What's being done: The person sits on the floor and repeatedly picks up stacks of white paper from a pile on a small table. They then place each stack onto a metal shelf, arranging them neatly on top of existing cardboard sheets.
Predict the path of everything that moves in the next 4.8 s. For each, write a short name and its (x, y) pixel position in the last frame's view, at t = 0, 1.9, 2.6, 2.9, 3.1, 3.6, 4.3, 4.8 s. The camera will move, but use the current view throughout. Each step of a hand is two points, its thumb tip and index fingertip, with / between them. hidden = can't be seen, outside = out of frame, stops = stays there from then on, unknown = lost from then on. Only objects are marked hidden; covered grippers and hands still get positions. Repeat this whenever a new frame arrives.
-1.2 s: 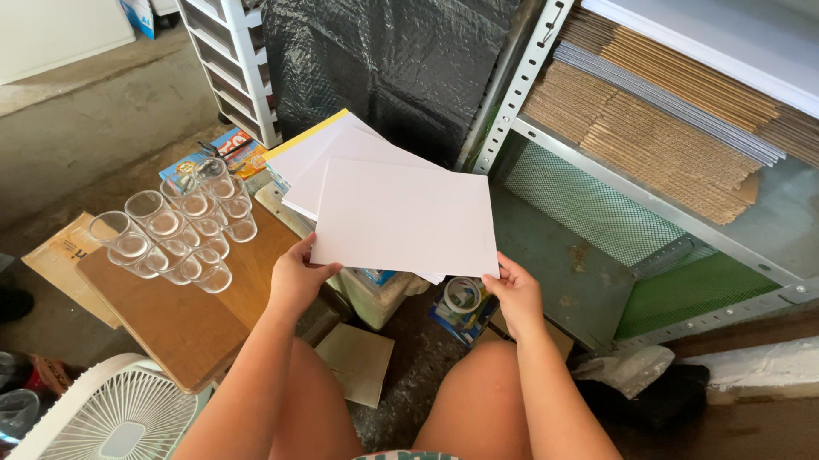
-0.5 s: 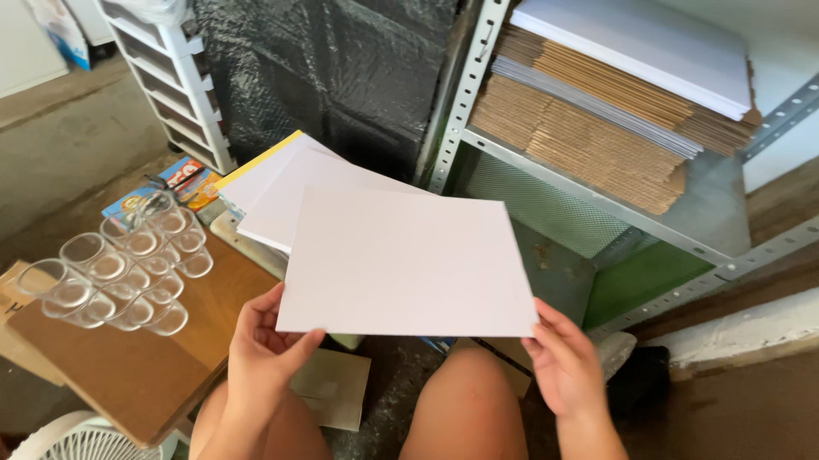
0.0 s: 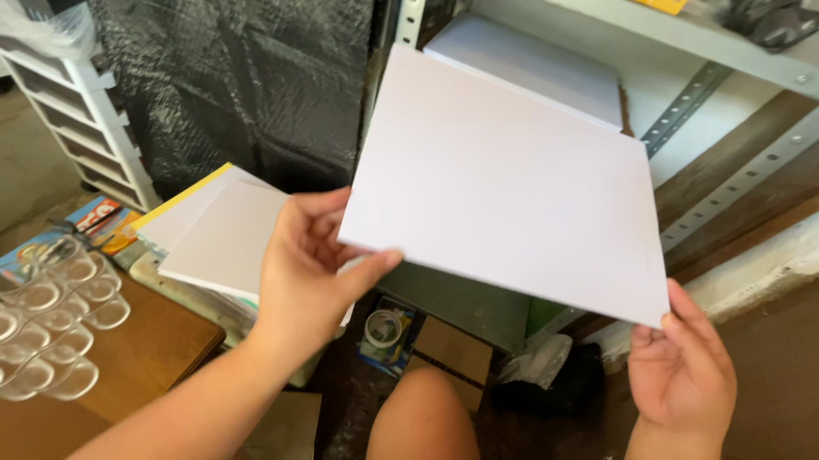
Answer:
white paper stack: (505, 185) (529, 65) (533, 61) (531, 77) stops
white paper stack: (237, 243) (237, 243) (237, 243) (237, 243) (237, 243) (237, 243) (267, 253) (266, 250)
left hand: (394, 260)/(348, 204) (413, 46)/(424, 45) (447, 53)/(421, 40) (453, 84)/(429, 48) (386, 171)/(368, 139) (228, 281)/(214, 270) (209, 268)/(158, 261) (206, 267)/(158, 261)
right hand: (668, 322)/(673, 287) (615, 115)/(620, 108) (618, 114)/(616, 106) (644, 107)/(651, 96) (591, 144)/(596, 134) (394, 264)/(398, 253) (342, 306)/(364, 285) (342, 308)/(361, 286)

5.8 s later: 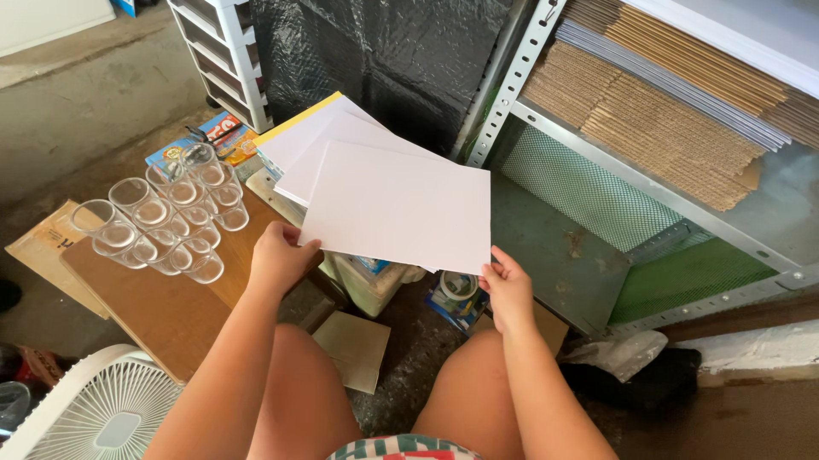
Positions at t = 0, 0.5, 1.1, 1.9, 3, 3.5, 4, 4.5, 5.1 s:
white paper stack: (399, 207) (406, 206) (423, 217) outside outside outside outside outside (763, 12)
left hand: (318, 245)/(295, 237) (335, 256)/(305, 218) (345, 275)/(309, 232) (636, 102)/(583, 37) outside (617, 9)/outside outside outside (384, 197)/(374, 183)
right hand: (484, 266)/(496, 248) (469, 275)/(496, 244) (525, 277)/(529, 253) outside outside outside outside outside (583, 210)/(588, 204)

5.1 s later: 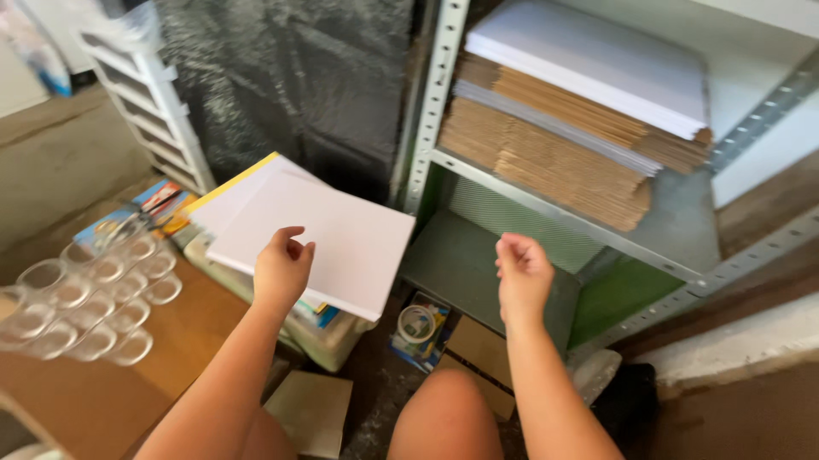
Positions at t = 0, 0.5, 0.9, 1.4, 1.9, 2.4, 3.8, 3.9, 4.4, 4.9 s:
white paper stack: (320, 239) (300, 247) (298, 246) (302, 247) (317, 252) (352, 266) (470, 235) (506, 205) (651, 88) (630, 27)
left hand: (313, 248)/(304, 235) (246, 263)/(209, 252) (250, 262)/(208, 242) (248, 264)/(211, 245) (260, 286)/(222, 268) (282, 327)/(251, 285) (356, 312)/(320, 237) (389, 271)/(353, 196) (511, 76)/(482, 52) (525, 28)/(482, 2)
right hand: (502, 244)/(505, 238) (375, 313)/(400, 286) (367, 318)/(390, 289) (372, 315)/(394, 289) (397, 316)/(414, 297) (443, 320)/(463, 292) (655, 351)/(668, 311) (707, 339)/(718, 301) outside (746, 86)/(761, 82)

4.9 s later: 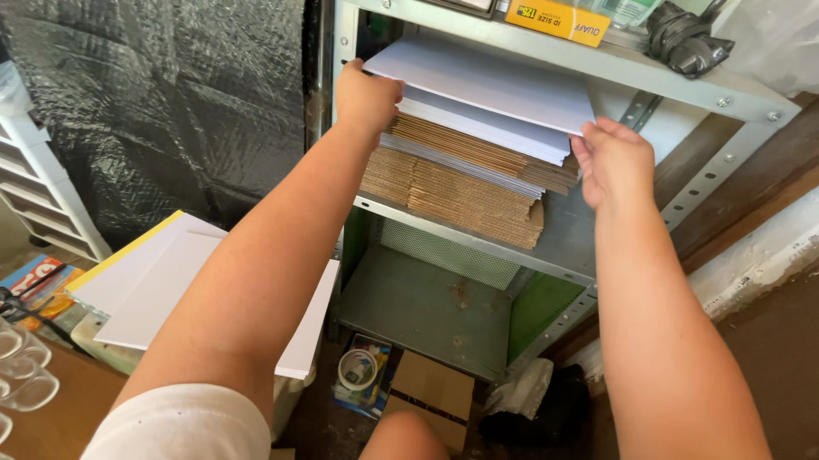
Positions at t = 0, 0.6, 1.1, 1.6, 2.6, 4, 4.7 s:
white paper stack: (484, 83) (481, 90) (477, 94) (476, 91) (472, 106) stops
white paper stack: (160, 287) (160, 287) (160, 287) (160, 287) (160, 287) (215, 317) (220, 324)
left hand: (398, 85)/(357, 63) (421, 80)/(375, 76) (407, 88)/(371, 82) (399, 90)/(368, 83) (258, 315)/(252, 305) (140, 356)/(97, 351) (149, 376)/(89, 379)
right hand: (586, 125)/(597, 120) (564, 132)/(575, 125) (555, 142)/(565, 135) (555, 141)/(564, 135) (392, 263)/(392, 254) (319, 369)/(331, 347) (334, 366)/(341, 345)

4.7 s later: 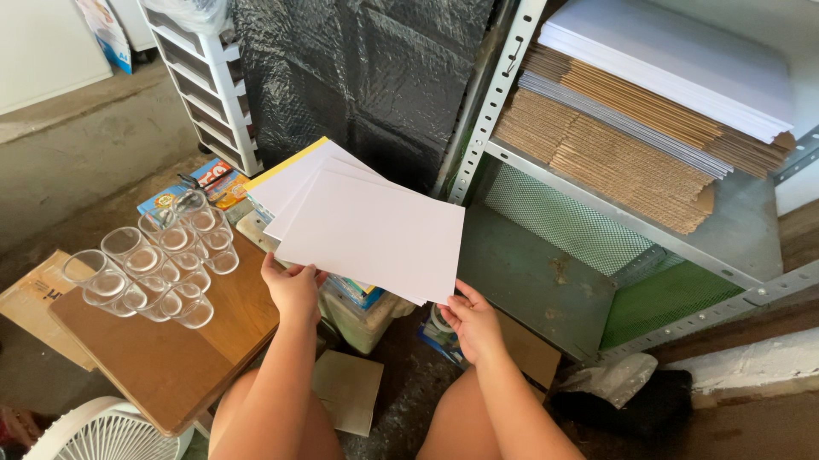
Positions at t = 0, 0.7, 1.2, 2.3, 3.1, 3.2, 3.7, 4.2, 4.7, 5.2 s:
white paper stack: (371, 236) (563, 203) (739, 91) (676, 38) (671, 37) (671, 37) (671, 37) (671, 50) stops
white paper stack: (297, 204) (297, 204) (297, 204) (297, 204) (297, 204) (297, 204) (297, 204) (297, 204) (297, 204) (354, 223)
left hand: (311, 266)/(269, 259) (432, 244)/(407, 233) (613, 114)/(566, 97) (623, 61)/(607, 59) (641, 70)/(613, 39) (643, 71)/(614, 39) (635, 80)/(612, 44) (462, 204)/(454, 194) (327, 245)/(316, 237) (333, 252)/(307, 247)
right hand: (451, 297)/(457, 282) (681, 357)/(691, 318) outside (761, 121)/(785, 108) (757, 116)/(775, 102) (758, 115)/(776, 101) (761, 115)/(781, 101) (611, 185)/(613, 177) (450, 257)/(453, 247) (420, 274)/(450, 257)

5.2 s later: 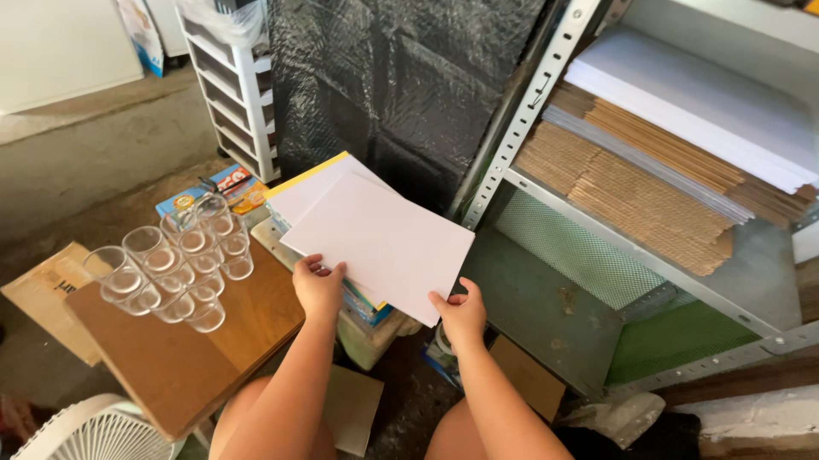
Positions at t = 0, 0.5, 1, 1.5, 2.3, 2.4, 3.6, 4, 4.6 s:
white paper stack: (379, 245) (376, 247) (379, 248) (405, 266) (422, 269) (434, 268) outside (748, 98) (729, 92)
left hand: (345, 266)/(320, 259) (343, 268)/(306, 262) (339, 270)/(306, 263) (331, 272)/(307, 270) (339, 269)/(310, 260) (341, 269)/(309, 258) (648, 128)/(592, 93) (646, 95)/(585, 67) (670, 118)/(602, 89)
right hand: (430, 296)/(461, 281) (430, 296)/(454, 290) (437, 302)/(456, 295) (474, 328)/(483, 315) (503, 341)/(505, 325) (521, 345)/(520, 328) outside outside (798, 173)/outside

